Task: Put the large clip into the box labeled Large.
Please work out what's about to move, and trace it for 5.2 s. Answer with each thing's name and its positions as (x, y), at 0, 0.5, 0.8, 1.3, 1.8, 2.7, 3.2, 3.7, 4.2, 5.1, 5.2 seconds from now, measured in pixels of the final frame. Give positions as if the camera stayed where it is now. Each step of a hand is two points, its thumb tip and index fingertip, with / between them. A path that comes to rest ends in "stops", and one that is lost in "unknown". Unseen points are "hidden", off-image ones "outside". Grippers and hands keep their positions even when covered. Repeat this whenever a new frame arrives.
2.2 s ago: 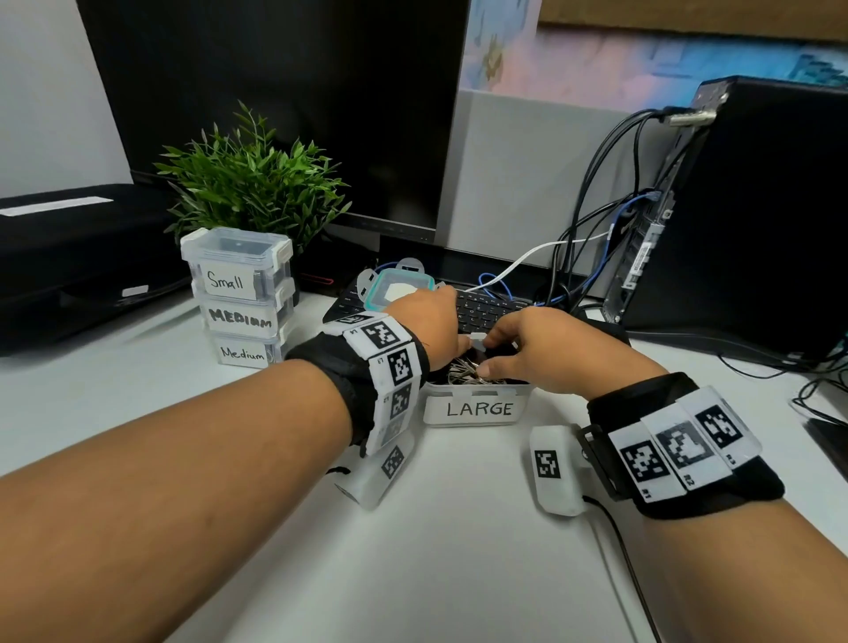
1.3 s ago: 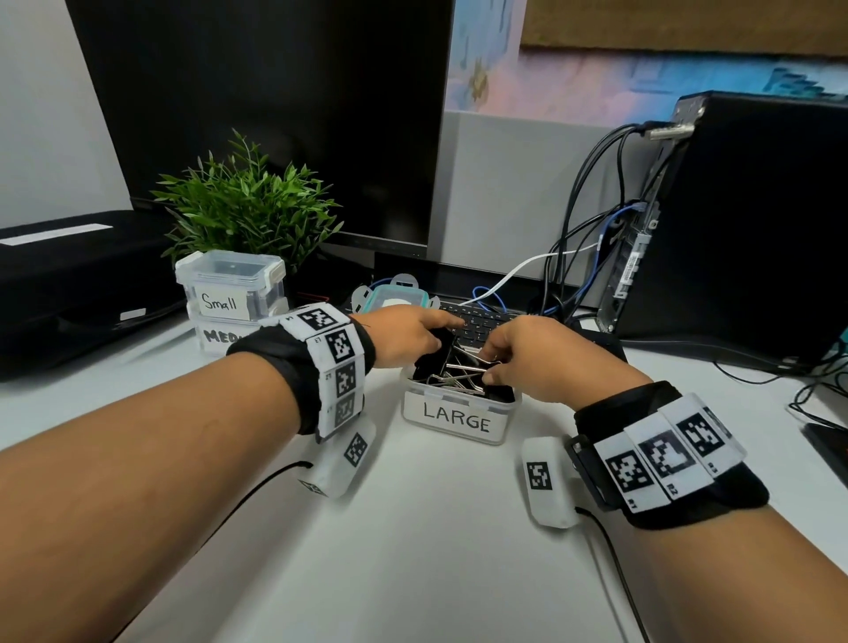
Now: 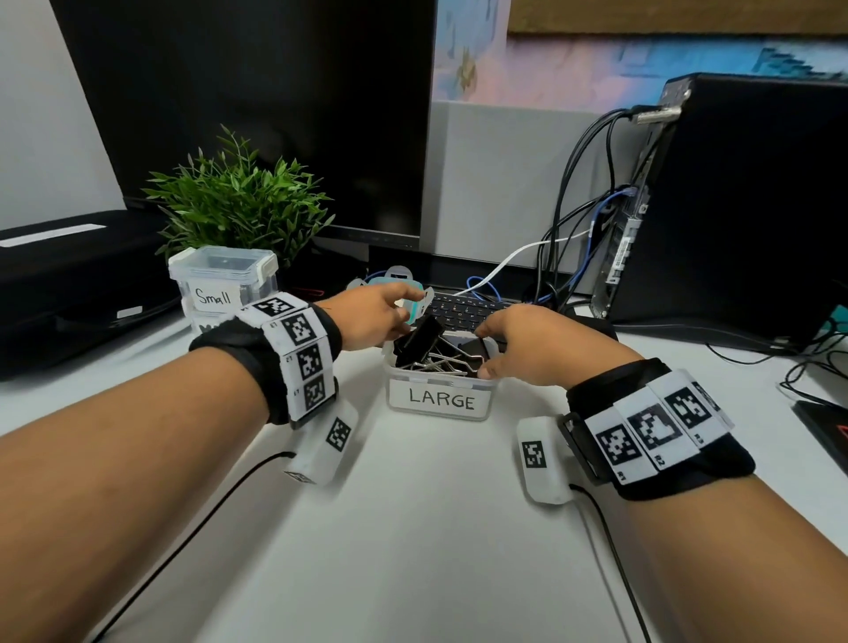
clear plastic box labeled LARGE: (443, 384) (431, 386) (431, 389) (433, 389) (439, 385) (433, 381) (440, 389) (456, 397) stops
large black binder clip: hidden hidden hidden (423, 339) (437, 323) (364, 354) (363, 368) (363, 384) (362, 405) stops
large black binder clip: hidden hidden hidden hidden hidden (446, 352) (454, 354) (451, 308) (383, 357) (375, 354) (374, 353)
large black binder clip: hidden hidden hidden hidden hidden hidden hidden hidden (430, 366) (423, 340) (421, 301)
left hand: (403, 312)/(423, 301) (438, 358)/(447, 305) (438, 362)/(459, 316) (432, 358)/(435, 326) (446, 348)/(451, 307) (346, 348)/(357, 341) (446, 361)/(469, 329) (457, 327)/(460, 296) (362, 342)/(383, 342) (439, 348)/(433, 329) (429, 312)/(424, 300)
right hand: (477, 370)/(471, 328) (463, 373)/(449, 317) (464, 375)/(444, 331) (467, 366)/(459, 331) (460, 317)/(452, 285) (469, 370)/(442, 334) (483, 369)/(480, 345) (483, 390)/(499, 378) (498, 386)/(498, 353) (511, 328)/(497, 337) (502, 335)/(493, 339)

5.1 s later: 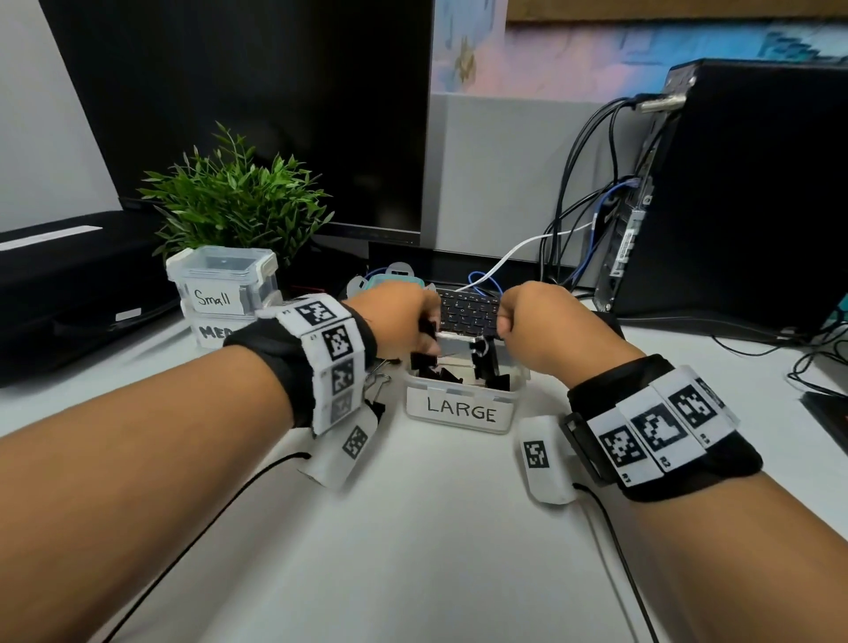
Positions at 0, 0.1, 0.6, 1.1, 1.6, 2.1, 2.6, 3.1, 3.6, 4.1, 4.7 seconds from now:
clear plastic box labeled LARGE: (462, 394) (462, 394) (462, 394) (462, 394) (462, 394) (454, 399) (454, 400) (454, 423) (456, 431) (456, 411) (456, 411)
large black binder clip: (427, 338) (424, 299) (370, 335) hidden hidden hidden hidden hidden hidden hidden hidden
large black binder clip: (484, 358) (473, 359) (475, 361) (495, 348) (494, 343) (514, 297) (532, 386) (533, 401) stops
large black binder clip: hidden hidden hidden hidden hidden hidden hidden hidden hidden (416, 371) (458, 367)
large black binder clip: hidden hidden hidden (480, 383) (480, 383) (480, 383) (480, 383) (480, 383) (474, 410) (472, 372) (458, 382)
left hand: (442, 345)/(436, 327) (432, 309)/(427, 297) (347, 331)/(362, 313) (442, 331)/(449, 332) (441, 372)/(437, 360) (430, 379)/(432, 374) (425, 380)/(424, 371) (441, 384)/(451, 374) (440, 403)/(459, 395) (435, 348)/(441, 340) (451, 349)/(461, 346)
right hand: (516, 324)/(502, 333) (507, 331)/(498, 336) (494, 365)/(468, 342) (502, 333)/(493, 332) (507, 327)/(492, 316) (526, 291)/(516, 275) (530, 354)/(519, 352) (488, 388)/(462, 378) (494, 404)/(489, 392) (487, 352)/(488, 355) (472, 371)/(455, 348)

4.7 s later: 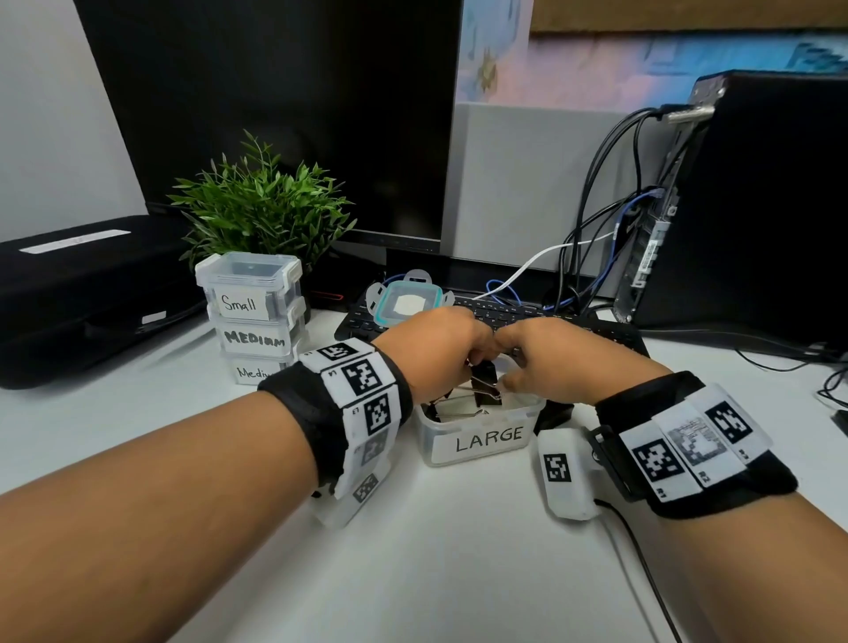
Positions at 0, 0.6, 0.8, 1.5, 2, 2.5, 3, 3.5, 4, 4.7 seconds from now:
large black binder clip: hidden hidden hidden (442, 402) (443, 401) (434, 381) (399, 344) hidden hidden hidden
large black binder clip: (482, 378) (508, 364) (505, 368) (469, 392) (469, 392) (469, 392) (469, 392) (469, 392) (473, 382) (454, 358)
large black binder clip: (492, 395) (499, 396) (511, 398) (518, 400) (520, 396) (520, 381) (514, 385) (517, 382) (505, 381) (496, 386)
left hand: (474, 359)/(484, 356) (509, 359)/(516, 357) (518, 338)/(517, 329) (434, 398)/(422, 384) (443, 409)/(442, 391) (447, 370)/(432, 360) (378, 331)/(395, 335) (456, 372)/(475, 354) (480, 369)/(486, 361) (489, 323)/(481, 333)
right hand: (495, 381)/(477, 357) (497, 397)/(499, 385) (502, 388)/(508, 377) (503, 386)/(518, 385) (508, 373)/(509, 377) (503, 359)/(513, 367) (512, 364)/(521, 368) (519, 363)/(520, 367) (515, 368)/(517, 364) (514, 375)/(497, 375)

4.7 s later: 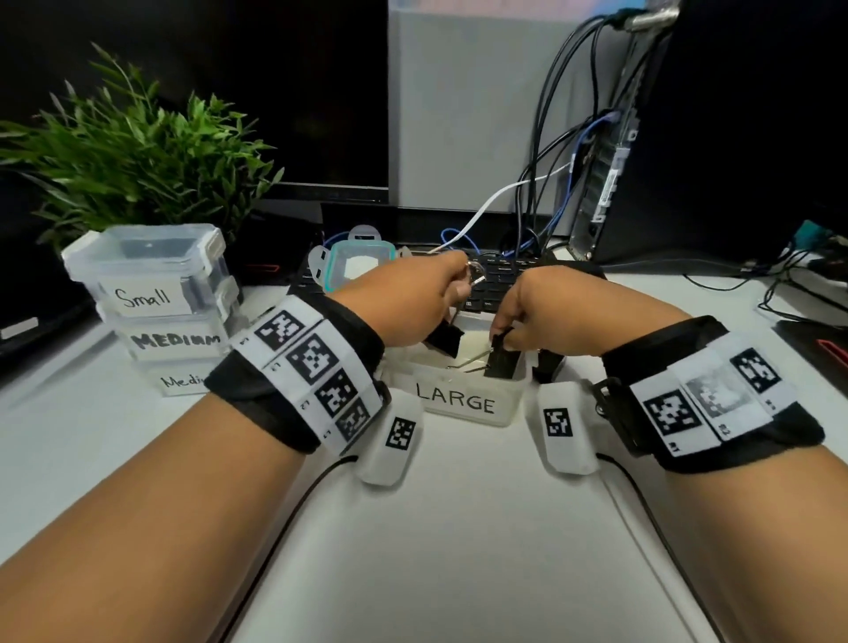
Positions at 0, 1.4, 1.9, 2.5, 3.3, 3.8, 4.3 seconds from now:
clear plastic box labeled LARGE: (456, 379) (456, 379) (456, 379) (479, 378) stops
large black binder clip: (547, 365) (547, 365) (547, 365) (547, 365) (558, 349) (544, 309) (503, 367)
large black binder clip: (447, 333) (428, 354) (439, 350) (435, 348) (430, 360) (424, 365) (425, 369)
left hand: (469, 281)/(461, 294) (408, 336)/(438, 340) (433, 366)/(455, 357) (434, 352)/(449, 353) (439, 361)/(454, 359) stops
right hand: (501, 337)/(481, 338) (496, 344)/(499, 340) (496, 342)/(494, 332) (545, 343)/(550, 328) (555, 389)/(553, 366) (556, 304)/(545, 294) (514, 366)/(508, 351)

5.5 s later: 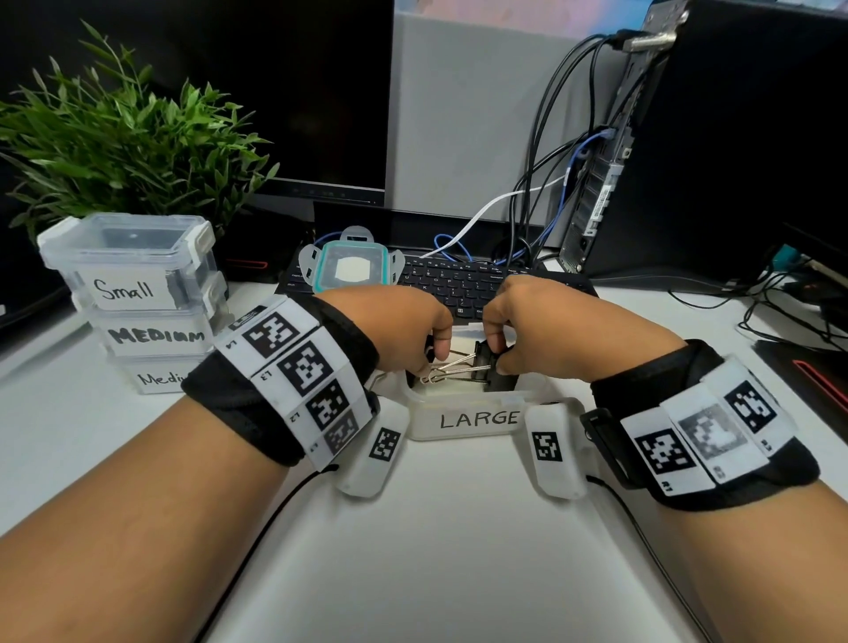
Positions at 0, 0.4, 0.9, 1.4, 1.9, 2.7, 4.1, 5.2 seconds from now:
large black binder clip: (497, 379) (497, 379) (497, 379) (497, 379) (495, 378) (510, 363) (475, 370) (541, 288)
large black binder clip: (420, 375) (421, 369) (444, 374) stops
large black binder clip: (484, 358) (511, 351) (478, 310) (487, 320) (444, 303) (452, 307) (423, 340) (401, 348)
left hand: (429, 359)/(447, 351) (448, 357)/(466, 334) (466, 286)/(464, 279) (489, 309)/(488, 286) (445, 289)/(452, 283) (452, 290)/(458, 290) (428, 320)/(437, 321) (407, 331)/(421, 325)
right hand: (498, 365)/(491, 354) (500, 326)/(496, 326) (493, 302)/(475, 281) (475, 305)/(485, 298) (489, 369)/(478, 353) (499, 356)/(506, 348) (513, 321)/(529, 314) (543, 264)/(560, 271)

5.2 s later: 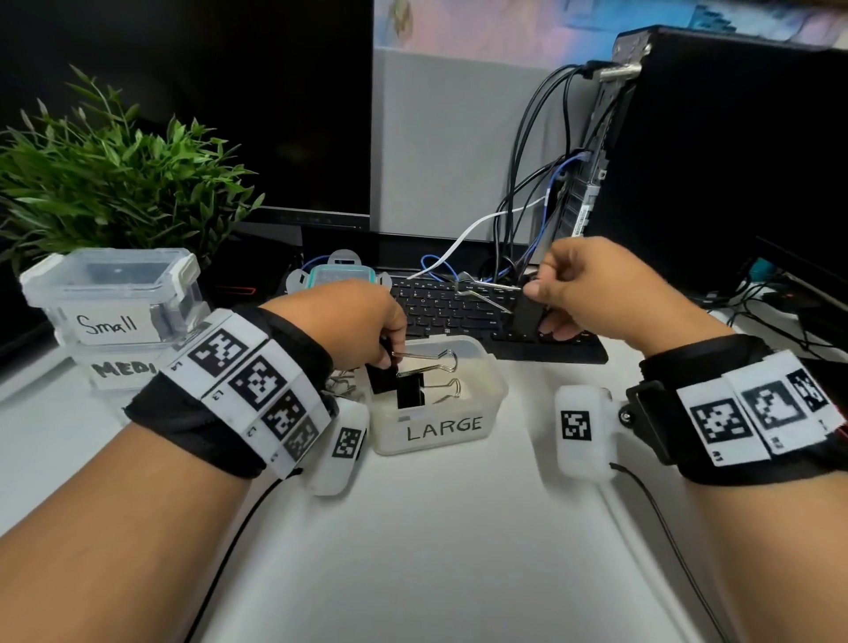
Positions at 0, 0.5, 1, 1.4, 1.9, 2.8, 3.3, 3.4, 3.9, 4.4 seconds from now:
clear plastic box labeled LARGE: (435, 400) (435, 400) (435, 400) (459, 418) (454, 425) stops
large black binder clip: (522, 309) (535, 399) stops
large black binder clip: (415, 390) (415, 390) (415, 390) (436, 416) (427, 408) (410, 395) (416, 404) (417, 405) (421, 406) (411, 406)
large black binder clip: (386, 373) (413, 370) (459, 373) (475, 379) (480, 379) (487, 397) (483, 408) (484, 409) (493, 401) (488, 392)
left hand: (392, 355)/(407, 348) (422, 356)/(432, 353) (469, 347)/(456, 331) (436, 426)/(464, 424) (432, 412)/(443, 424) (425, 372)/(419, 363) (424, 400)/(421, 377) (424, 402)/(426, 376) (441, 395)/(430, 379) (434, 389)/(446, 358)
right hand: (523, 285)/(540, 292) (531, 374)/(546, 364) (472, 345)/(479, 351) (475, 351)/(487, 347) (469, 359)/(489, 352) (466, 377)/(460, 382) (494, 398)/(469, 396) (487, 402)/(465, 387) (499, 392)/(487, 385) (490, 402)/(478, 374)

